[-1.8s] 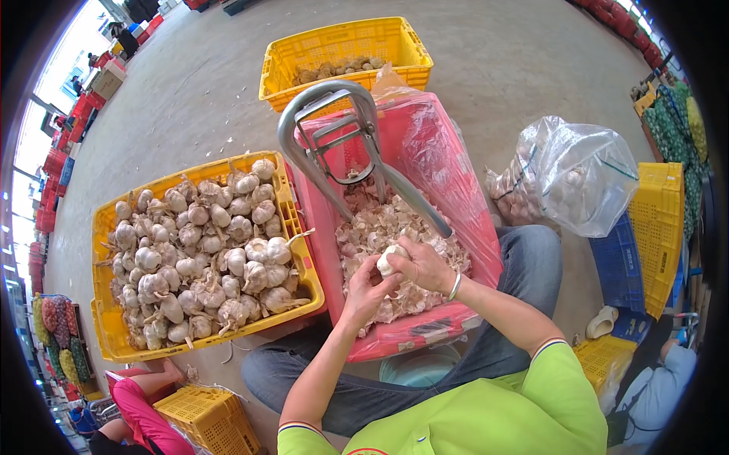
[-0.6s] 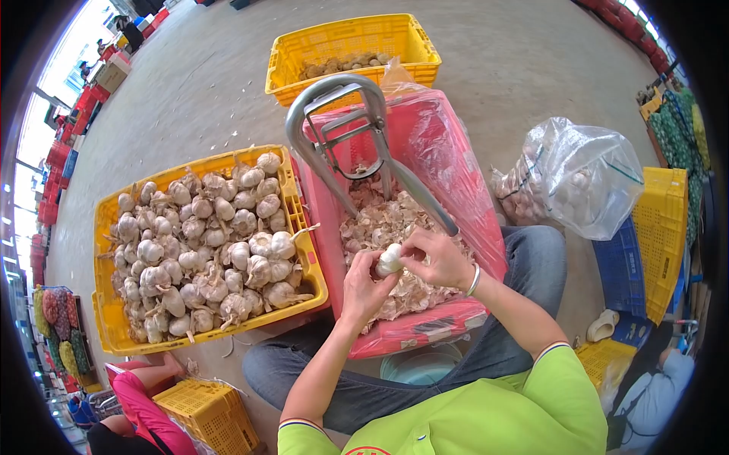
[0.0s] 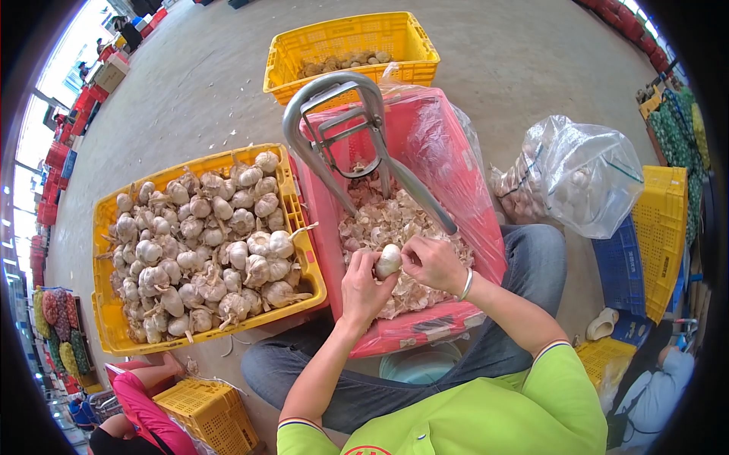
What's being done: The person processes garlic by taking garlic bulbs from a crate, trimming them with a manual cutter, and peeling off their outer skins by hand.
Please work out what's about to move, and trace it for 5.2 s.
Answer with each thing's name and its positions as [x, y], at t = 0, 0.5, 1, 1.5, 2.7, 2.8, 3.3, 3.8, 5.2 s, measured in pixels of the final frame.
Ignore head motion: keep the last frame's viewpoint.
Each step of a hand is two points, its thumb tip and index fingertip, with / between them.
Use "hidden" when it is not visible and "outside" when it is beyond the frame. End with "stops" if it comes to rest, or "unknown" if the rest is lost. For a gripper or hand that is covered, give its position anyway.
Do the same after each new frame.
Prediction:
left hand: [394, 271]/[381, 256] [395, 264]/[384, 245] [390, 268]/[379, 246] [386, 255]/[387, 246] [372, 250]/[383, 248] [363, 247]/[380, 246] [364, 246]/[378, 244] [376, 252]/[380, 250] [367, 246]/[388, 247]
right hand: [404, 257]/[410, 253] [402, 244]/[392, 246] [405, 247]/[390, 245] [396, 246]/[392, 244] [396, 253]/[389, 242] [400, 249]/[394, 243] [403, 240]/[397, 222] [389, 259]/[386, 236] [404, 254]/[397, 233]

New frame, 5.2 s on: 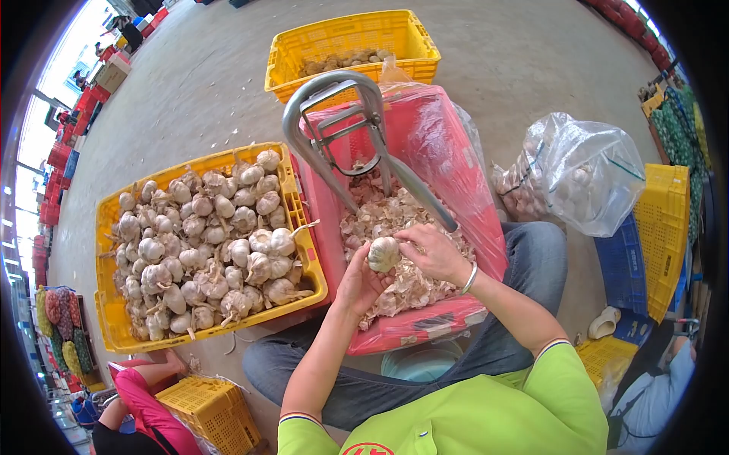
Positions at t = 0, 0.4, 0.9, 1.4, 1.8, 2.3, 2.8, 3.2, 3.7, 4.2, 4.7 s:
white garlic bulb: [384, 254] [388, 260] [394, 264] [382, 259] [381, 256] [385, 265] [382, 259] [382, 255] [382, 259] [386, 273] [585, 188]
left hand: [367, 243]/[387, 244] [397, 265]/[395, 244] [404, 274]/[397, 250] [392, 276]/[379, 246] [395, 273]/[374, 240] [394, 276]/[383, 245] [394, 274]/[372, 242] [381, 271]/[372, 242] [367, 261]/[368, 240] [373, 260]/[375, 261] [395, 273]/[391, 265]
right hand: [403, 251]/[397, 230] [394, 257]/[392, 251] [399, 248]/[402, 252] [403, 244]/[403, 240] [389, 266]/[385, 240] [392, 265]/[396, 256] [392, 255]/[385, 244] [395, 261]/[384, 236] [392, 279]/[380, 236] [389, 288]/[376, 258] [581, 195]/[579, 180]

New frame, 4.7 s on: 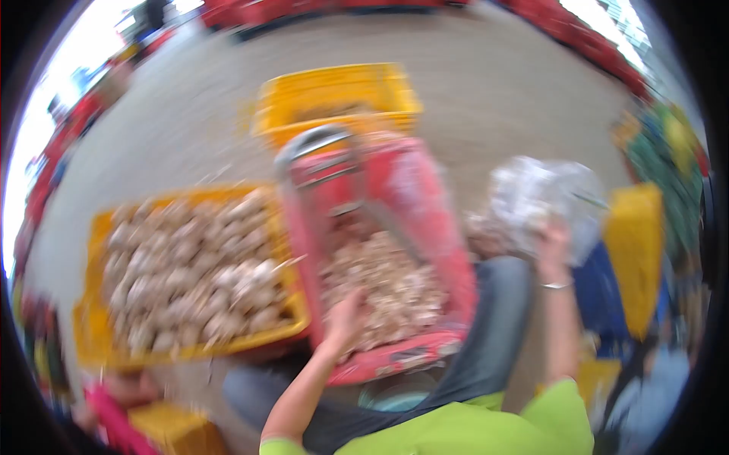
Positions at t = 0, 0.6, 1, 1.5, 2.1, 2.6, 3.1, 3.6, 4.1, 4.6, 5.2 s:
garlic bulb with papery skin: hidden hidden [142, 291] [311, 254] [325, 233] [334, 234] [336, 232] [333, 240] [335, 234] stops
grey metal lever cutter: [351, 193] [351, 193] [351, 193] [347, 191] [326, 192] [340, 188] [354, 186] [340, 191] stops
left hand: [370, 304]/[366, 298] [169, 283]/[163, 271] [150, 288]/[143, 279] [311, 269]/[310, 232] [330, 237]/[327, 223] [338, 236]/[331, 223] [342, 240]/[334, 225] [309, 229]/[342, 231] [313, 230]/[337, 221] [309, 227]/[341, 223] [337, 235]/[344, 221]
right hand: [541, 225]/[539, 213] [548, 213]/[548, 206] [482, 230]/[478, 219] [407, 268]/[413, 244] [407, 269]/[412, 265] [399, 268]/[402, 264] [388, 247]/[393, 242] [405, 275]/[412, 268] [407, 275]/[411, 265] [408, 274]/[413, 265] [410, 274]/[418, 268]

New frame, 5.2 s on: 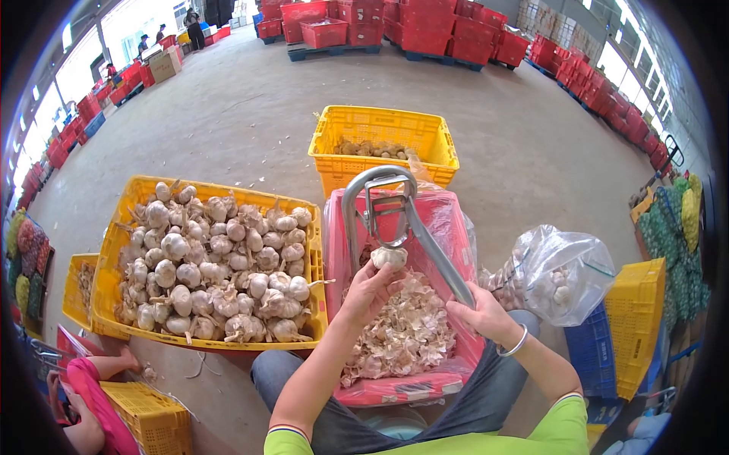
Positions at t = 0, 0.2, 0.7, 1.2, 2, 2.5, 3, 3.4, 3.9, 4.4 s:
left hand: [389, 264]/[394, 253] [387, 261]/[396, 254] [392, 265]/[395, 253] [398, 272]/[396, 249] [395, 262]/[393, 247] [399, 264]/[389, 242] [402, 281]/[387, 247] [404, 269]/[392, 245] [401, 265]/[389, 244] [405, 272]/[389, 244]
right hand: [449, 307]/[454, 303] [447, 307]/[452, 302] [444, 309]/[447, 303] [459, 294]/[453, 301] [456, 292]/[452, 303] [439, 296]/[436, 295] [457, 292]/[447, 304] [479, 284]/[462, 308] stops

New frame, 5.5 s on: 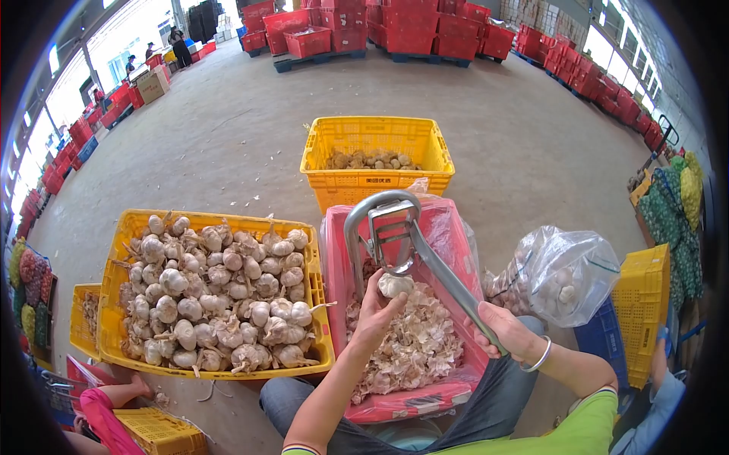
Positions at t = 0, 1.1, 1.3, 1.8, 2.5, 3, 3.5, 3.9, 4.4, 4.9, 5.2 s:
garlic bulb with papery skin: [395, 284] [391, 282] [394, 280] [391, 311] [403, 327] [399, 330] [391, 341] [393, 343] [389, 339] [400, 333] [407, 336]
left hand: [404, 293]/[388, 268] [402, 290]/[389, 265] [405, 290]/[391, 265] [398, 319]/[391, 296] [387, 338]/[387, 336] [387, 349]/[383, 338] [396, 364]/[384, 335] [398, 352]/[394, 340] [386, 334]/[385, 334] [402, 337]/[400, 322] [397, 328]/[403, 321]
right hand: [482, 304]/[468, 326] [458, 312]/[448, 321] [447, 305]/[441, 311] [429, 327]/[431, 305] [413, 316]/[399, 323] [408, 315]/[398, 319] [399, 324]/[390, 326] [399, 325]/[392, 333] [391, 344]/[386, 329] [407, 322]/[401, 322] [415, 318]/[404, 320]

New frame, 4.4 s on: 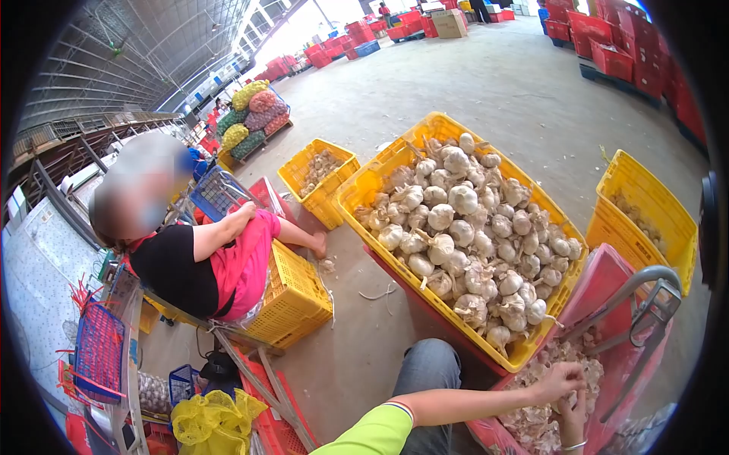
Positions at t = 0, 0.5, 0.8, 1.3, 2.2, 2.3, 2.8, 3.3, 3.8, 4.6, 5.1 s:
left hand: [580, 385]/[577, 384] [581, 398]/[589, 385] [585, 388]/[589, 386] [587, 387]/[583, 389] [584, 387]/[581, 387] [579, 395]/[581, 386] [580, 375]/[579, 373] [581, 380]/[582, 380] [584, 383]/[589, 377] stops
right hand: [570, 395]/[574, 380] [591, 389]/[587, 385] [595, 391]/[586, 386] [596, 388]/[582, 389] [586, 389]/[582, 388] [583, 390]/[580, 386] [592, 385]/[583, 384] [592, 388]/[586, 389] [578, 396]/[589, 378] [602, 387]/[586, 382] [597, 389]/[589, 381]

